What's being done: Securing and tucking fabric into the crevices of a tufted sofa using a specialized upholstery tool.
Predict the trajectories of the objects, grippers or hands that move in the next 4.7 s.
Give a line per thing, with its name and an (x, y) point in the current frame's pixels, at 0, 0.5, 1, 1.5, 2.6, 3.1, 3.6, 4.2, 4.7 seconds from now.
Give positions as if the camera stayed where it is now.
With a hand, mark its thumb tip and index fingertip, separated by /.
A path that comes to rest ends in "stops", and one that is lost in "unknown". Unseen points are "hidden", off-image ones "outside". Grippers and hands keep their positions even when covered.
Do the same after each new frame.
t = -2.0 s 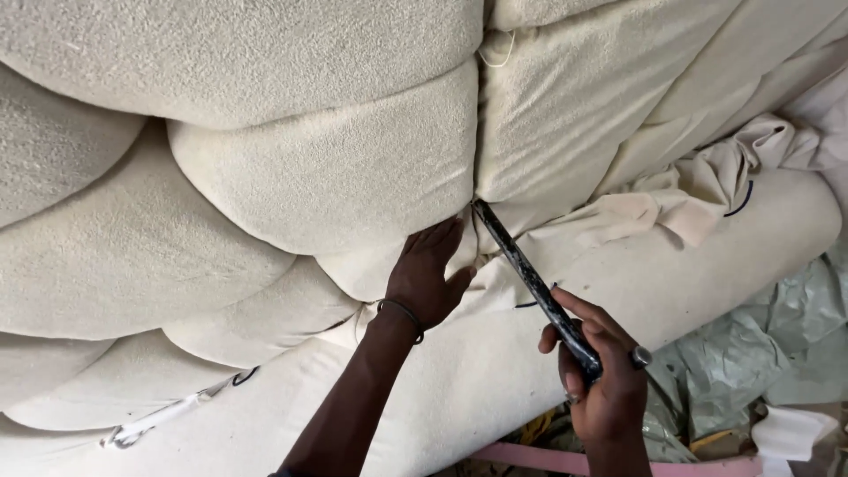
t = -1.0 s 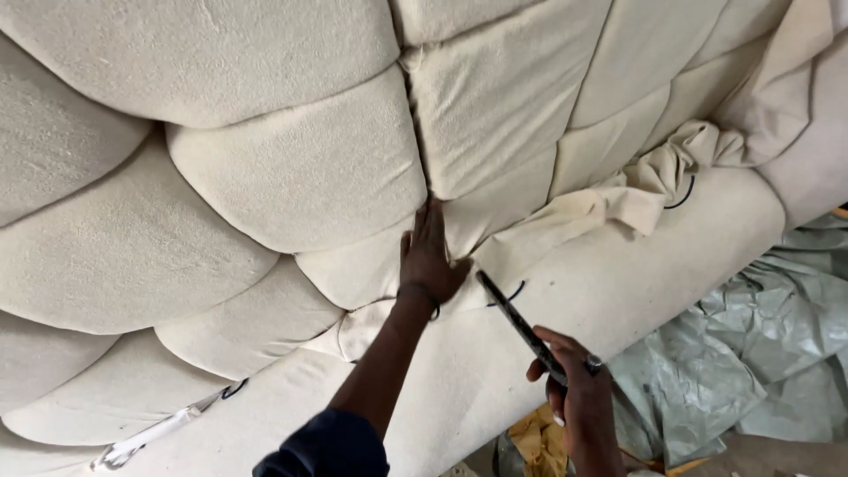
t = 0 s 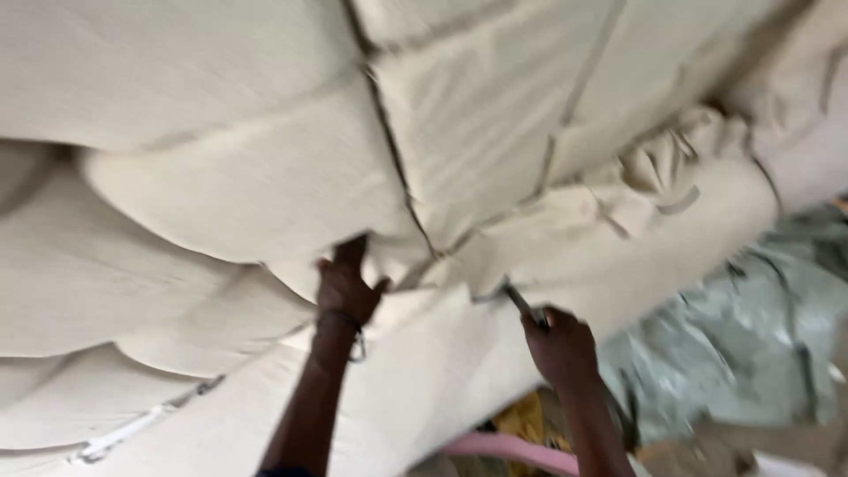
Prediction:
black metal upholstery tool with silver knob: (525, 309) (504, 298) (484, 297) (517, 300) hidden hidden hidden (449, 296) (460, 324)
left hand: (388, 280)/(363, 237) (394, 277)/(369, 232) (391, 285)/(364, 228) (405, 274)/(368, 226) (434, 259)/(407, 210) (420, 260)/(398, 220) (426, 257)/(401, 212) (402, 261)/(399, 220) (402, 260)/(400, 216)
right hand: (520, 326)/(535, 316) (503, 310)/(510, 309) (477, 309)/(488, 312) (521, 318)/(522, 311) unknown

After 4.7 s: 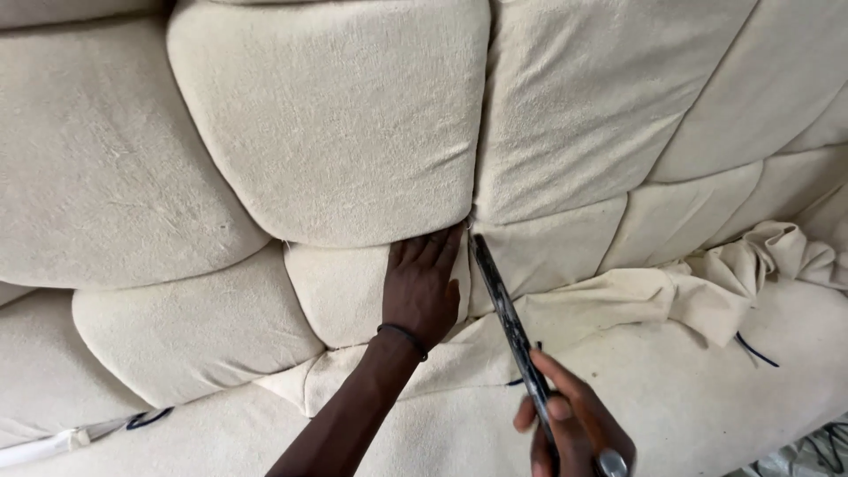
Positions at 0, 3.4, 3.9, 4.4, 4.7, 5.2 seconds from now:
black metal upholstery tool with silver knob: (523, 355) (615, 214) (612, 166) (609, 101) (607, 51) (594, 102)
left hand: (449, 280)/(462, 222) (510, 262)/(465, 217) (499, 282)/(444, 219) (500, 295)/(448, 226) (495, 296)/(451, 222) (489, 290)/(456, 219)
right hand: (554, 380)/(537, 345) (748, 284)/(662, 256) unknown

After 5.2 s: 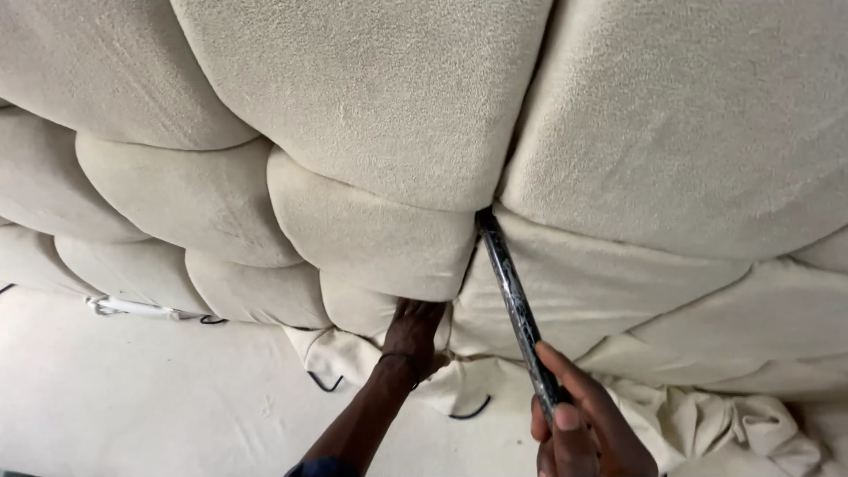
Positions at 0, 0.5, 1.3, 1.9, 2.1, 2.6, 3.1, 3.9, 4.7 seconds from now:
black metal upholstery tool with silver knob: (525, 329) (511, 329) (481, 390) (498, 392) (507, 393) (456, 351) (463, 308) (478, 358) (486, 334)
left hand: (454, 359)/(453, 296) (445, 362)/(449, 293) (455, 315)/(466, 252) (475, 252)/(486, 198) (479, 271)/(491, 206) (454, 255)/(476, 197) (468, 266)/(479, 198) (475, 257)/(497, 199) (457, 249)/(484, 201)
right hand: (565, 402)/(550, 354) (544, 417)/(534, 354) outside/(508, 432) outside/(528, 446) outside/(537, 438) (461, 425)/(481, 367) (475, 377)/(477, 311) (483, 446)/(499, 383) (498, 393)/(506, 343)

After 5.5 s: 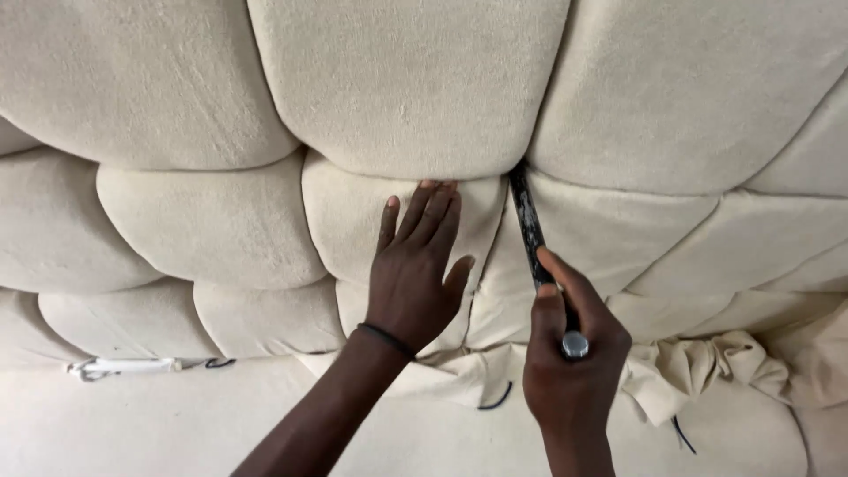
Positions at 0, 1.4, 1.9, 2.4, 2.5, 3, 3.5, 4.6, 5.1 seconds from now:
black metal upholstery tool with silver knob: (538, 260) (554, 251) (535, 245) (517, 238) (508, 241) (527, 232) (531, 263) (527, 267) (535, 245)
left hand: (473, 263)/(462, 197) (348, 222)/(352, 177) (456, 213)/(478, 183) (475, 245)/(483, 183) (479, 249)/(489, 184) (529, 238)/(509, 185) (522, 194)/(529, 199) (540, 205)/(512, 170) (541, 209)/(523, 170)
right hand: (554, 297)/(539, 259) (584, 282)/(561, 246) unknown

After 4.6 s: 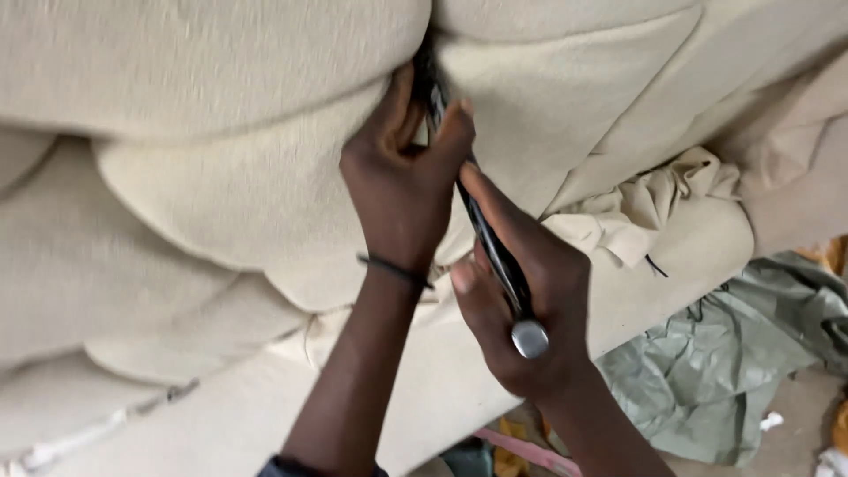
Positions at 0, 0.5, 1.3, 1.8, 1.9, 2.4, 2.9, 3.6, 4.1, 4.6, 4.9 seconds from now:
black metal upholstery tool with silver knob: (474, 212) (477, 176) (473, 177) (480, 146) (467, 152) (458, 174) (460, 174) (439, 188) (464, 194) (433, 132) (445, 138)
left hand: (467, 108)/(410, 59) (469, 110)/(425, 53) (473, 112)/(423, 61) (482, 80)/(429, 42) (472, 90)/(422, 54) (435, 79)/(463, 124) (445, 97)/(433, 150) (444, 91)/(444, 134) (447, 105)/(457, 148) (446, 38)/(440, 83) (442, 31)/(442, 76)
right hand: (461, 259)/(472, 162) (473, 221)/(489, 149) (468, 268)/(504, 169) (466, 240)/(510, 132) (459, 246)/(502, 140) (444, 188)/(463, 127) (501, 137)/(485, 81) (444, 169)/(445, 140) (461, 231)/(451, 178) (431, 167)/(429, 172) (438, 161)/(438, 157)

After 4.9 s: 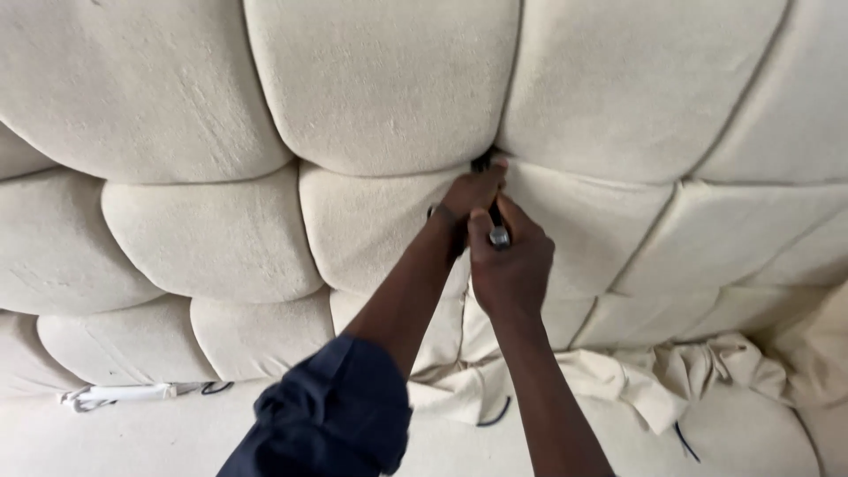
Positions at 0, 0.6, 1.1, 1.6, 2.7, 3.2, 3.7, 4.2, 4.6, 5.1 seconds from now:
left hand: (506, 151)/(502, 182) (364, 234)/(349, 185) (435, 226)/(421, 170) (375, 214)/(379, 183) (412, 196)/(418, 168) (452, 200)/(466, 168) (318, 202)/(286, 174) (337, 283)/(330, 274) (440, 295)/(421, 261) (489, 247)/(465, 210)
right hand: (483, 201)/(484, 204) (482, 210)/(490, 191) (479, 214)/(486, 190) (500, 226)/(492, 194) (492, 231)/(491, 200) (485, 227)/(486, 200) (504, 232)/(501, 198) (493, 227)/(494, 198) stops

